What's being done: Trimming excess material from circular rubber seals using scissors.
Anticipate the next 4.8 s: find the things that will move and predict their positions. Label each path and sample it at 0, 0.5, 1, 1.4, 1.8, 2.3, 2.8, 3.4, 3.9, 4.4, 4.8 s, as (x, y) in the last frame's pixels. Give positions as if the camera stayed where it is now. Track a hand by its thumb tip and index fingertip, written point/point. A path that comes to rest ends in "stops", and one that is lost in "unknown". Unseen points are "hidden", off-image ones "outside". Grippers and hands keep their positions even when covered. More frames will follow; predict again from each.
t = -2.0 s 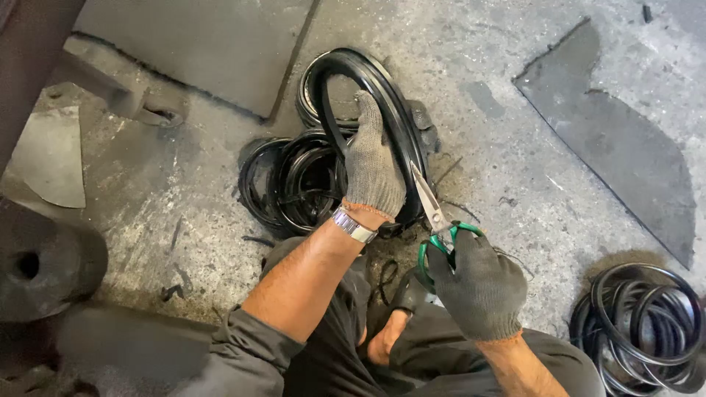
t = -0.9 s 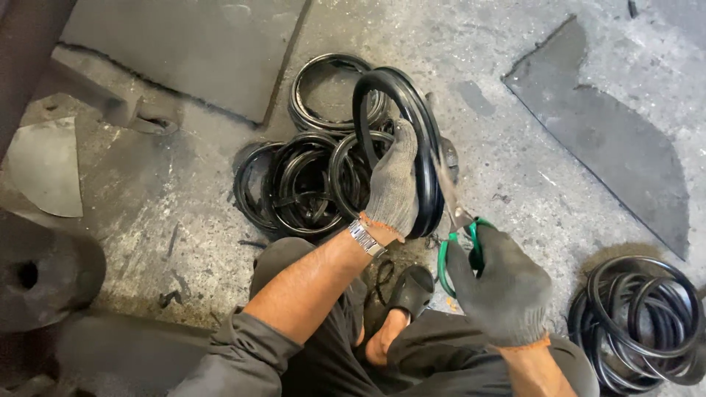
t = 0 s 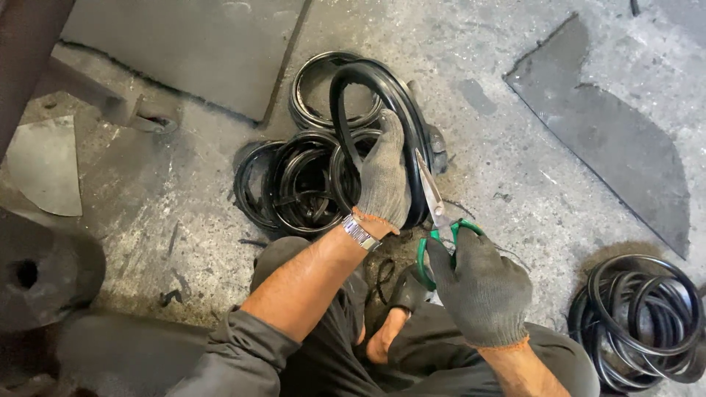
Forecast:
black rubber seal ring: (382, 143) (431, 162) (388, 153) (363, 142) (352, 136) (358, 135) (378, 147) (363, 140) (399, 157) (428, 171) (449, 187)
green-handled scissors: (440, 221) (482, 202) (440, 223) (427, 230) (425, 231) (428, 230) (440, 217) (431, 230) (458, 218) (511, 204) (522, 199)
left hand: (388, 115)/(416, 122) (440, 159)/(460, 158) (371, 96)/(414, 112) (343, 90)/(379, 97) (330, 84)/(361, 79) (342, 89)/(373, 93) (378, 105)/(410, 113) (350, 94)/(389, 107) (405, 129)/(445, 106) (445, 160)/(480, 151) (452, 192)/(466, 208)
right hand: (429, 243)/(458, 250) (455, 226)/(475, 214) (432, 242)/(451, 225) (418, 254)/(445, 257) (416, 256)/(443, 254) (417, 254)/(445, 259) (432, 239)/(453, 246) (422, 254)/(450, 257) (456, 238)/(475, 227) (494, 220)/(502, 208) (508, 188)/(496, 201)

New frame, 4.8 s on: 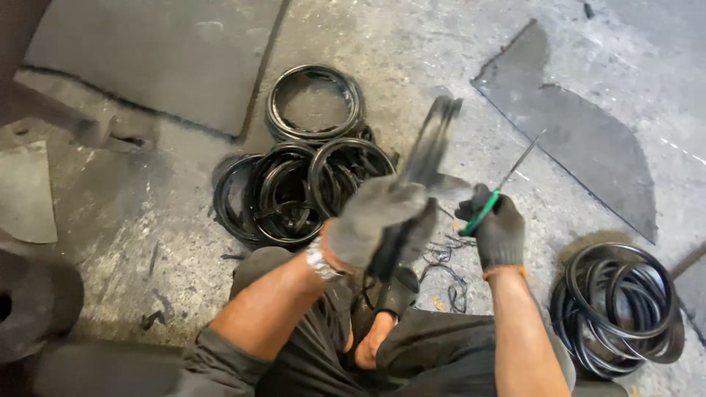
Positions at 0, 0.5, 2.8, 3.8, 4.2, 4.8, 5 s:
black rubber seal ring: (417, 187) (453, 160) (417, 261) (440, 171) (362, 135) (347, 141) (347, 141)
green-handled scissors: (496, 193) (526, 182) hidden (521, 164) (460, 172) (411, 209) (406, 209)
left hand: (419, 192)/(436, 207) (412, 153)/(401, 133) (300, 219)/(328, 237) (397, 131)/(429, 167) (358, 105)/(379, 108) (322, 84)/(361, 101) (325, 86)/(365, 96)
right hand: (482, 183)/(473, 196) (500, 182)/(503, 185) unknown

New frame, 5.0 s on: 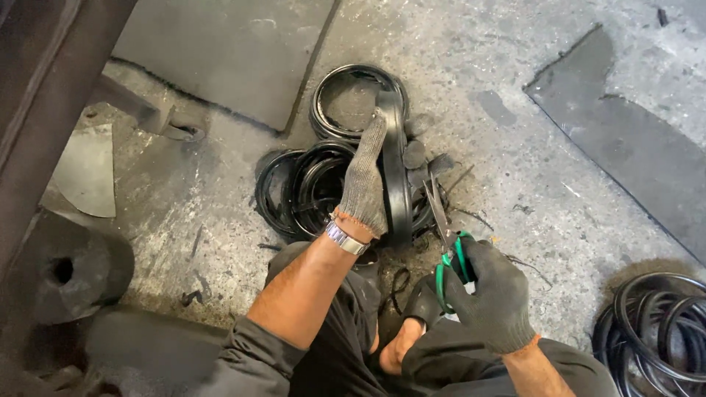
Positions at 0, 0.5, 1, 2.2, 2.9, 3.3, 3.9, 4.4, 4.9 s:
black rubber seal ring: (394, 171) (397, 159) (394, 164) (407, 171) (403, 172) (384, 163) (390, 170) (389, 166) (380, 163)
green-handled scissors: (449, 243) (445, 241) (437, 247) (443, 256) (439, 256) (431, 255) (432, 251) (439, 250) (433, 249)
left hand: (376, 115)/(416, 127) (376, 117)/(415, 129) (362, 115)/(413, 124) (374, 109)/(416, 122) (369, 106)/(424, 116) (348, 110)/(392, 114) (360, 121)/(399, 129) (360, 115)/(403, 124) (352, 117)/(377, 116)
right hand: (442, 269)/(456, 251) (439, 268)/(455, 259) (430, 270)/(451, 267) (438, 282)/(456, 252) (432, 287)/(453, 257) (419, 279)/(448, 274) (423, 272)/(446, 270) (431, 277)/(454, 275) (423, 275)/(453, 274)

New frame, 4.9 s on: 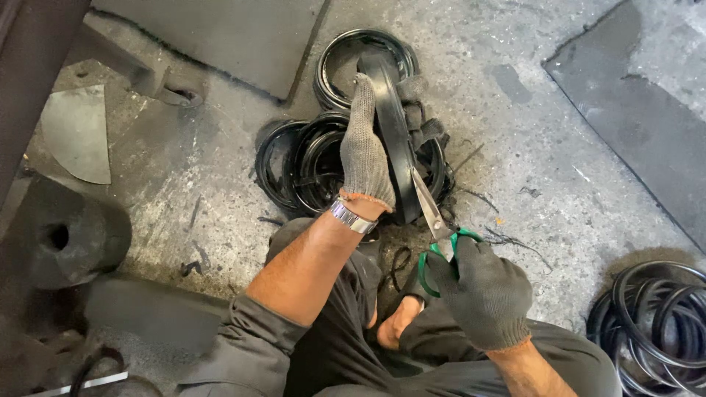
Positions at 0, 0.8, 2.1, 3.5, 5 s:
black rubber seal ring: (390, 139) (404, 144) (407, 141) (446, 160) (403, 135)
green-handled scissors: (441, 233) (448, 234) (450, 225) (482, 217) (448, 221)
left hand: (363, 87)/(390, 87) (389, 100)/(416, 107) (392, 95)/(421, 103) (454, 151)/(468, 149) (392, 105)/(403, 93)
right hand: (428, 259)/(460, 259) (436, 256)/(460, 253) (440, 245)/(464, 251) (473, 236)/(488, 245) (437, 244)/(461, 243)

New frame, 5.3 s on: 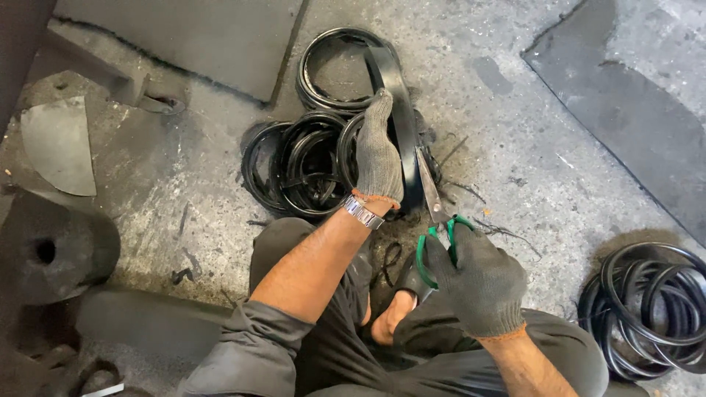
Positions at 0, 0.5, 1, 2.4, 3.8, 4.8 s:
black rubber seal ring: (396, 130) (427, 153) (394, 140) (459, 168) (368, 112) (393, 129)
green-handled scissors: (438, 216) (467, 216) (436, 224) (500, 218) (425, 223) (437, 223)
left hand: (381, 103)/(394, 91) (413, 119)/(430, 121) (370, 85)/(395, 94) (453, 165)/(468, 169) (333, 70)/(354, 59) (373, 97)/(394, 92)
right hand: (427, 240)/(454, 243) (459, 236)/(471, 229) (424, 245)/(449, 244) (497, 222)/(496, 229) (420, 253)/(442, 247) (428, 248)/(453, 251)

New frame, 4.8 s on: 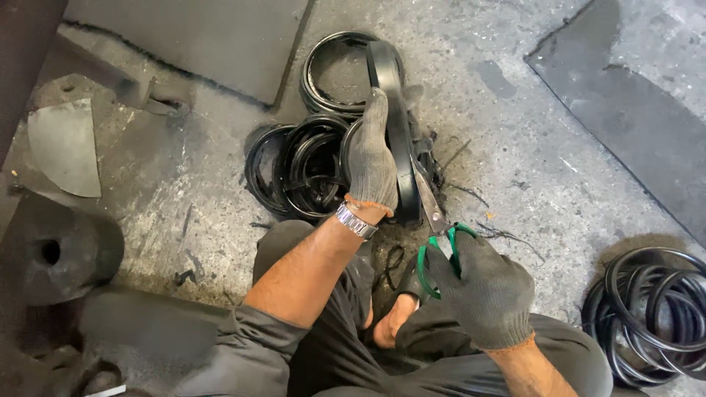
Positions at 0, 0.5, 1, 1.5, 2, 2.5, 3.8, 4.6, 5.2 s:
black rubber seal ring: (395, 132) (428, 151) (454, 173) (461, 180) (416, 173) (381, 125) (391, 135) (407, 142) (437, 172)
green-handled scissors: (439, 226) (464, 220) (503, 207) (484, 207) (432, 223) (436, 215) (437, 218) (444, 214) (490, 211)
left hand: (375, 100)/(396, 95) (431, 134)/(441, 127) (477, 181)/(472, 197) (458, 153)/(485, 161) (402, 100)/(420, 108) (363, 76)/(392, 75) (364, 84)/(378, 71) (394, 103)/(425, 114) (468, 175)/(475, 173)
right hand: (430, 251)/(455, 255) (454, 240)/(471, 245) (497, 218)/(502, 231) (458, 229)/(475, 217) (427, 250)/(440, 226) (428, 238)/(449, 233) (429, 237)/(445, 234) (435, 233)/(453, 233) (487, 227)/(490, 231)

